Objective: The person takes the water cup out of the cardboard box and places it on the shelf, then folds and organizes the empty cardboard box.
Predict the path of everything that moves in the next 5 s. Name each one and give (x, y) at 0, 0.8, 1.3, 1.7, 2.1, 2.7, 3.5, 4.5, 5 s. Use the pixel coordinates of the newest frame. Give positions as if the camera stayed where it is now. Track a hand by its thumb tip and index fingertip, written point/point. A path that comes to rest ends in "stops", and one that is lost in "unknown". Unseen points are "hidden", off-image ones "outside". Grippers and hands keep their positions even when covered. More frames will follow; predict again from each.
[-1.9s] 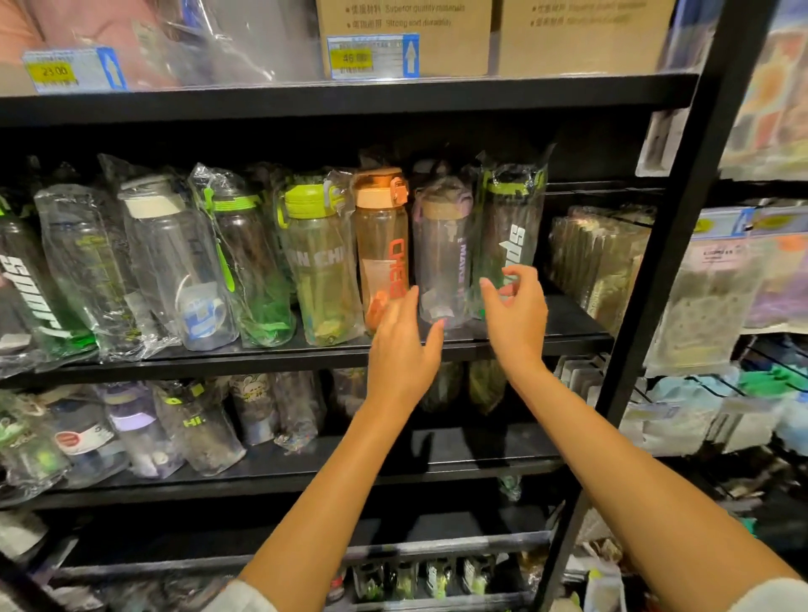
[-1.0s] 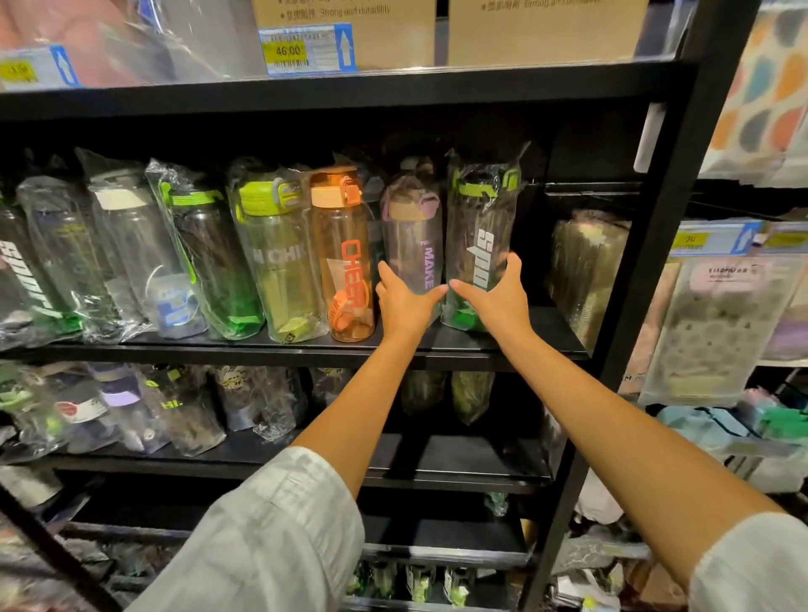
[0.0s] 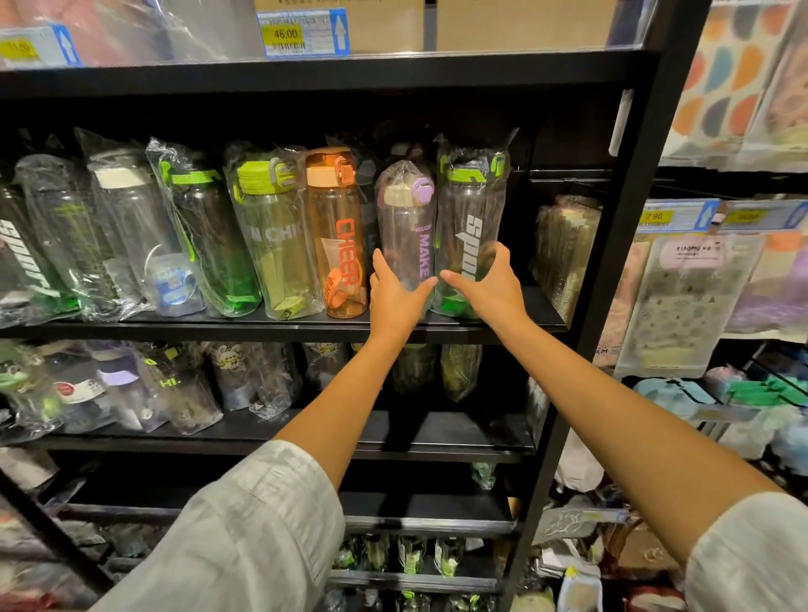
clear bottle with lilac lettering: (408, 237) (405, 301) stops
green Sport bottle: (468, 230) (458, 302) stops
bottle with pale green lid and band: (414, 367) (414, 367) (414, 367) (412, 356) (418, 352) (423, 361) (425, 367) (428, 373) (431, 376)
yellow-green bottle with loop handle: (460, 371) (460, 371) (460, 371) (461, 357) (461, 356) (473, 363) (482, 374) stops
left hand: (435, 274)/(374, 250) (399, 428)/(379, 403) (430, 395)/(408, 403) (434, 377)/(396, 362) (431, 370)/(396, 352) (428, 397)/(416, 409) (440, 400)/(417, 406) (443, 416)/(428, 398) (446, 418)/(410, 393)
right hand: (442, 269)/(486, 246) (449, 396)/(462, 382) (454, 388)/(487, 378) (440, 379)/(473, 359) (441, 369)/(469, 355) (452, 390)/(476, 381) (460, 399)/(484, 385) (464, 400)/(489, 381) (456, 404)/(495, 388)

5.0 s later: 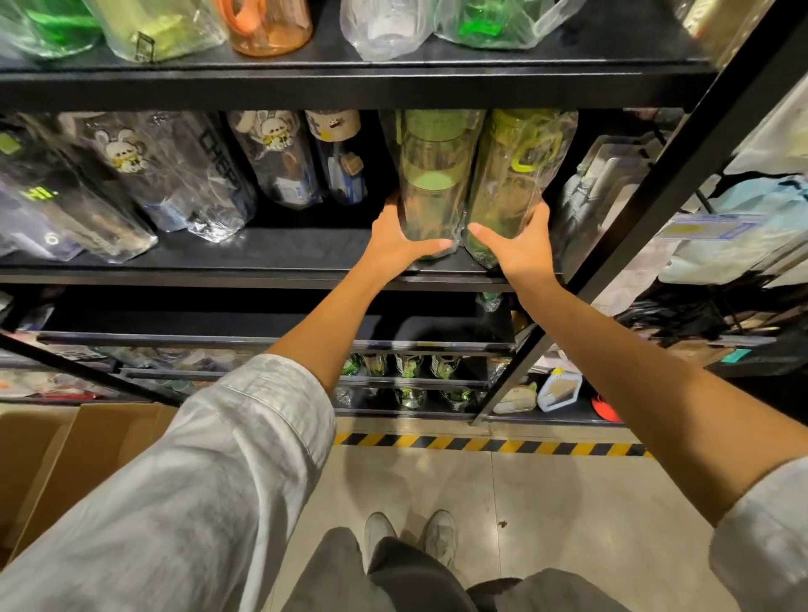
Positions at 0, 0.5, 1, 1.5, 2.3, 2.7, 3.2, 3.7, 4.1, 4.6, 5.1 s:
bottle with pale green lid and band: (434, 179) (444, 193) stops
yellow-green bottle with loop handle: (515, 180) (506, 204) stops
clear bottle with rabbit print: (278, 156) (278, 156) (278, 156) (282, 159) (271, 181) stops
small beige-banded bottle with blue contents: (340, 155) (340, 155) (340, 155) (339, 168) (333, 182) (330, 185) stops
left hand: (453, 240)/(404, 205) (320, 227)/(277, 206) (298, 203)/(298, 208) (316, 174)/(304, 166) (302, 218)/(282, 222) (301, 219)/(280, 205) (227, 257)/(193, 234) (160, 216)/(121, 200) (166, 201)/(146, 202) unknown
right hand: (469, 221)/(526, 197) (406, 256)/(420, 246) (321, 166)/(371, 151) (325, 180)/(356, 164) (322, 217)/(360, 199) (316, 219)/(359, 197) (262, 256)/(285, 247) (146, 211)/(206, 200) (180, 194)/(191, 209) unknown

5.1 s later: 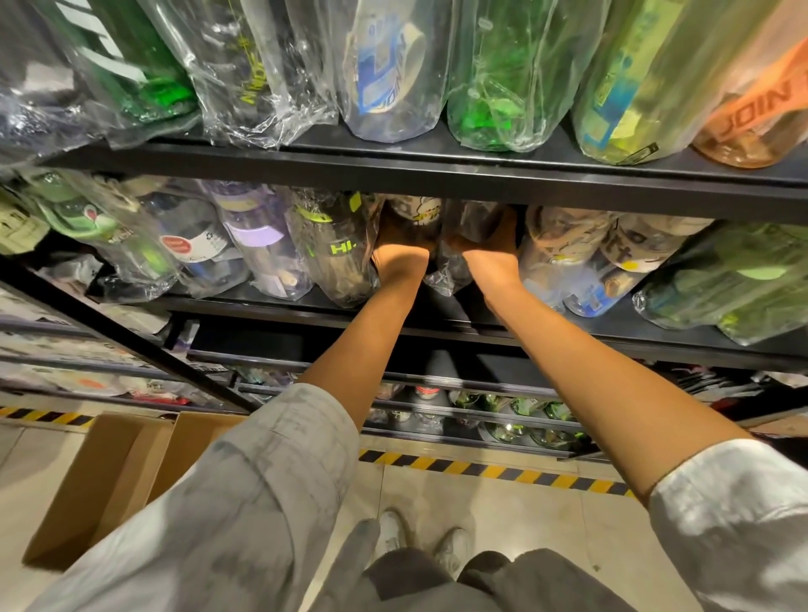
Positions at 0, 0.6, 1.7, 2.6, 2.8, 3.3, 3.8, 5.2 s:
clear bottle with rabbit print: (412, 222) (420, 232) (426, 243) stops
gray bottle with black lettering: (465, 242) (476, 247) (485, 253) stops
left hand: (408, 241)/(394, 236) (436, 258)/(420, 270) (448, 278)/(432, 267) (440, 282)/(411, 253) (442, 287)/(398, 253) (333, 337)/(317, 320) (280, 273)/(232, 244) (291, 263)/(258, 239)
right hand: (455, 247)/(459, 253) (456, 254)/(475, 271) (459, 259)/(496, 260) (456, 268)/(495, 265) (460, 275)/(517, 259) (359, 319)/(388, 285) (294, 267)/(369, 233) (297, 253)/(345, 244)

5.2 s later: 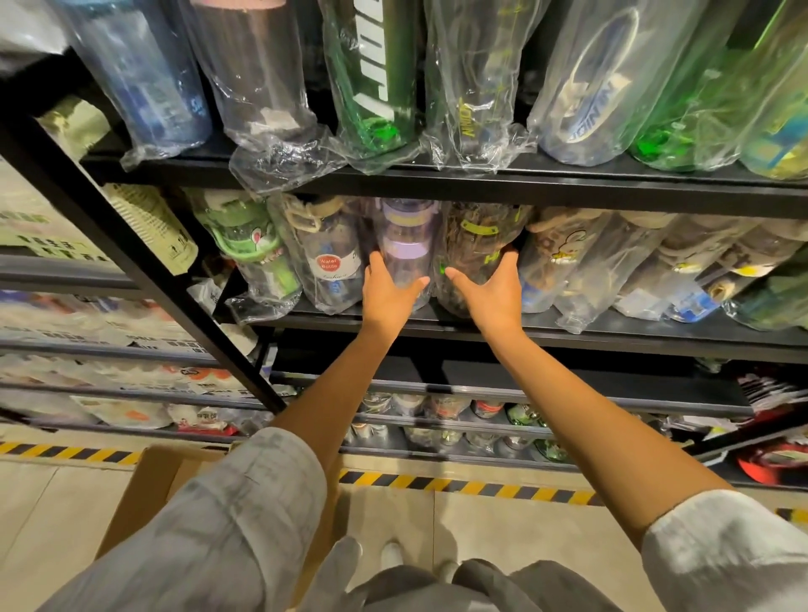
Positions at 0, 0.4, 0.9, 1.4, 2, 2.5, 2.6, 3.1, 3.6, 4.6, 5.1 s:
brown cardboard box with orange print: (322, 530) (322, 530) (322, 530) (322, 530) (322, 530) (322, 530) (322, 530) (322, 530) (322, 530) (237, 528) (236, 533)
left hand: (428, 278)/(390, 258) (387, 303)/(356, 285) (274, 279)/(218, 267) (286, 266)/(242, 243) (279, 272)/(248, 246) (272, 287)/(227, 261) (259, 299)/(222, 278) (198, 538)/(203, 535) outside (234, 595)/(230, 609) outside
right hand: (447, 267)/(487, 259) (442, 302)/(467, 288) (298, 269)/(357, 239) (297, 254)/(352, 248) (300, 256)/(348, 252) (312, 285)/(358, 256) (315, 307)/(346, 278) (270, 488)/(293, 483) (232, 515)/(248, 506) (268, 459)/(274, 443) (273, 454)/(271, 453)

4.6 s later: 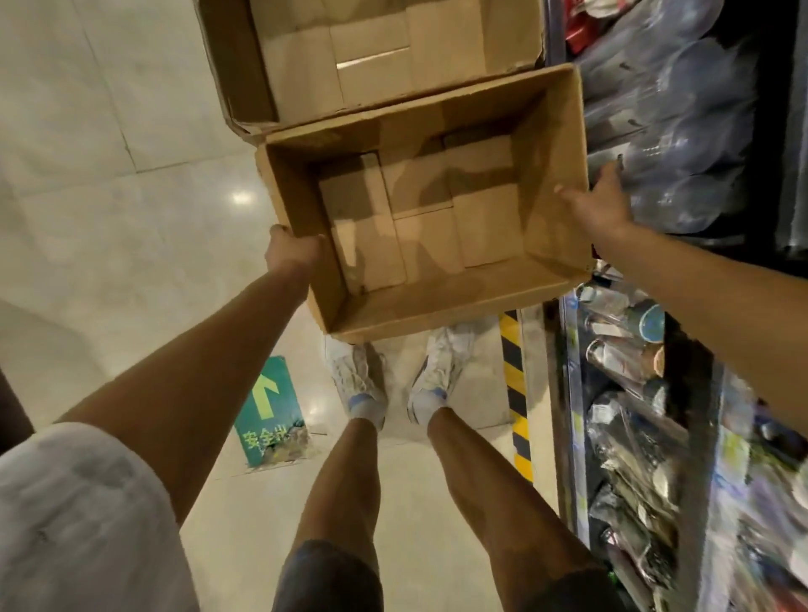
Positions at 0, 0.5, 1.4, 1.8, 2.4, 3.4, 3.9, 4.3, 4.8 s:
brown cardboard box with orange print: (427, 208) (419, 211) (358, 286) (388, 316) (368, 289) (267, 383) (287, 449) (349, 410) (376, 369)
left hand: (317, 236)/(298, 231) (280, 257)/(278, 242) (142, 371)/(144, 338) (169, 388)/(172, 352) (159, 349)/(160, 322) (231, 341)/(205, 336) (244, 410)/(244, 371) (263, 389)/(272, 361) (287, 333)/(280, 314)
right hand: (555, 185)/(584, 177) (568, 195)/(564, 184) (595, 318)/(590, 264) (616, 337)/(604, 286) (608, 345)/(626, 279) (460, 473)/(437, 432) (435, 460)/(437, 423) (459, 357)/(477, 331) (424, 290)/(444, 268)

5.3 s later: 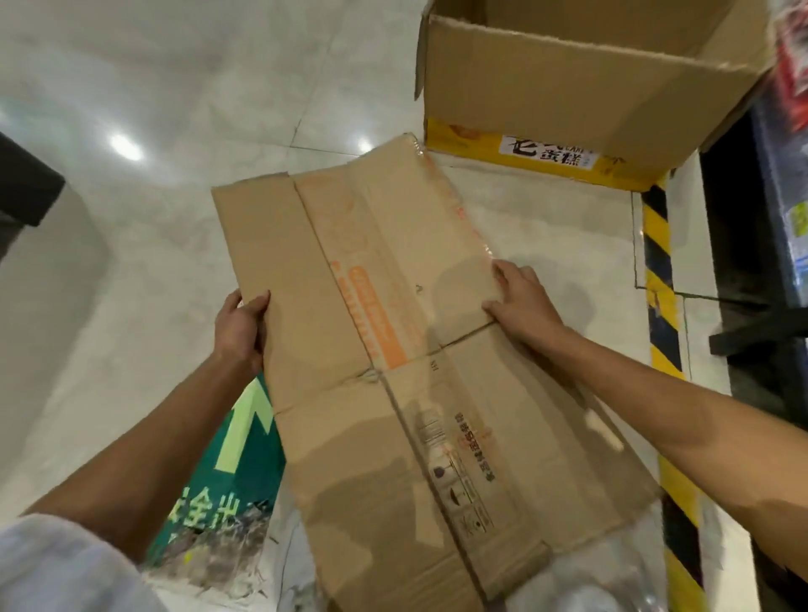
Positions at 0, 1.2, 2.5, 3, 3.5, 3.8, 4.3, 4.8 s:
brown cardboard box with orange print: (410, 372) (316, 340) stops
yellow printed cardboard box: (587, 88) (583, 21) (471, 226) (498, 219) (512, 166) (408, 174) (342, 191) (258, 272)
left hand: (269, 298)/(266, 288) (457, 106)/(453, 38) (257, 208)/(260, 180) (317, 147)/(311, 142) (314, 181)/(291, 123) (300, 210)/(279, 172) (216, 131)/(248, 140) (125, 239)/(134, 208)
right hand: (484, 304)/(493, 263) (614, 88)/(631, 63) (333, 370)/(329, 352) (630, 171)/(660, 115) (736, 59)/outside (485, 210)/(490, 191) (234, 375)/(270, 325) (416, 231)/(409, 232)

